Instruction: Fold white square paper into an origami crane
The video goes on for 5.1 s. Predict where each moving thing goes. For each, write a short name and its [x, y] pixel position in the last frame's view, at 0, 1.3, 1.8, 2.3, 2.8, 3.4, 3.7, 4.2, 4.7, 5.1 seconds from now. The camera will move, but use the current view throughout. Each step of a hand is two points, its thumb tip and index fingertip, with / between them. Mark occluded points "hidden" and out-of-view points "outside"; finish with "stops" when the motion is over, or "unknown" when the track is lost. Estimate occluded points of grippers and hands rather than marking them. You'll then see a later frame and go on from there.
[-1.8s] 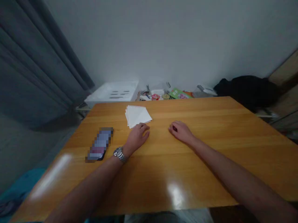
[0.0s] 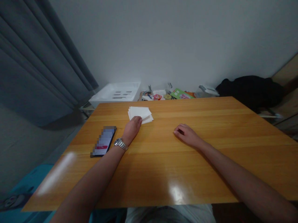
white sheet of paper: [140, 113] [165, 133] [163, 133] [163, 134] [163, 134] [163, 136] stops
left hand: [142, 121]/[142, 120] [163, 147]/[165, 141] [163, 147]/[166, 140] [160, 139]/[160, 131] [157, 138]/[154, 128] [159, 140]/[156, 130] [160, 139]/[159, 127] stops
right hand: [175, 132]/[176, 134] [178, 128]/[178, 131] [166, 133]/[162, 125] [166, 135]/[164, 127] [167, 134]/[165, 126] [163, 139]/[161, 128] [163, 139]/[161, 128] [167, 136]/[166, 125] [168, 134]/[167, 123] [163, 141]/[161, 128]

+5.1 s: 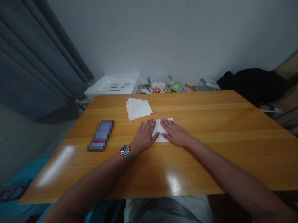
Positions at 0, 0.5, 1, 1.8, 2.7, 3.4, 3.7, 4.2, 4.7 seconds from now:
left hand: [158, 133]/[156, 122] [159, 136]/[158, 124] [158, 136]/[159, 125] [159, 138]/[160, 129] [159, 141]/[160, 131] [156, 130]/[155, 127] [156, 131]/[154, 124] stops
right hand: [162, 135]/[160, 122] [162, 135]/[160, 122] [167, 132]/[164, 121] [167, 137]/[163, 125] [169, 134]/[165, 133] [169, 128]/[168, 125] [168, 128]/[166, 124] stops

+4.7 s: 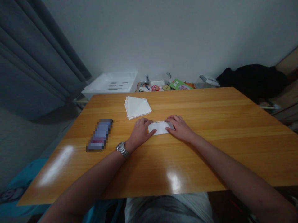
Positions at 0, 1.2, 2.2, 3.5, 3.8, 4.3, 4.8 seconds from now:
right hand: [167, 128]/[165, 122] [168, 126]/[167, 123] [165, 128]/[163, 128] [166, 127]/[163, 126] [167, 126]/[165, 125] stops

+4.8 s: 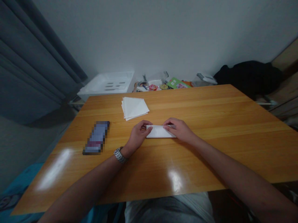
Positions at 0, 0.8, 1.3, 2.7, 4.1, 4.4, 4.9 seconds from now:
left hand: [153, 127]/[152, 125] [153, 128]/[151, 129] [154, 128]/[153, 128] [156, 127]/[155, 126] [151, 124]/[150, 127] [150, 124]/[150, 123] [147, 122]/[147, 125]
right hand: [165, 126]/[164, 127] [164, 128]/[163, 127] [164, 128]/[163, 129] [164, 123]/[164, 124] [162, 128]/[163, 130] stops

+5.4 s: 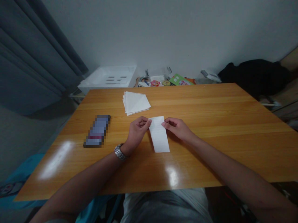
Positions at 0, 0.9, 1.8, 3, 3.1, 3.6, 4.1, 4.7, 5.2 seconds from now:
white sheet of paper: [159, 133] [160, 133] [161, 127] [160, 125] [160, 125] [159, 123] [161, 120] [162, 118] [159, 122]
left hand: [153, 120]/[149, 125] [157, 125]/[155, 128] [157, 125]/[157, 127] [159, 127]/[157, 129] [158, 127]/[156, 129] [157, 125]/[156, 128] [158, 126]/[156, 130] [160, 127]/[158, 131] [155, 122]/[154, 127]

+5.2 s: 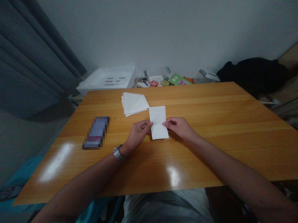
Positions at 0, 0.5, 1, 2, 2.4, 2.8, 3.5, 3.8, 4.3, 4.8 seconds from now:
white sheet of paper: [159, 123] [158, 126] [161, 129] [157, 118] [157, 118] [157, 118] [157, 118] [157, 118] [157, 118] [160, 118]
left hand: [154, 123]/[153, 127] [153, 122]/[152, 127] [151, 122]/[148, 114] [158, 133]/[157, 123] [157, 133]/[158, 124] [154, 132]/[157, 125] [151, 131]/[152, 124] [150, 130]/[148, 127] [158, 135]/[158, 123] [160, 135]/[160, 125]
right hand: [163, 124]/[165, 128] [161, 126]/[164, 130] [164, 123]/[166, 127] [163, 126]/[160, 119] [159, 132]/[157, 122] [162, 130]/[158, 122] [172, 128]/[169, 120] [172, 128]/[169, 120] [172, 127]/[168, 120] [164, 134]/[161, 121]

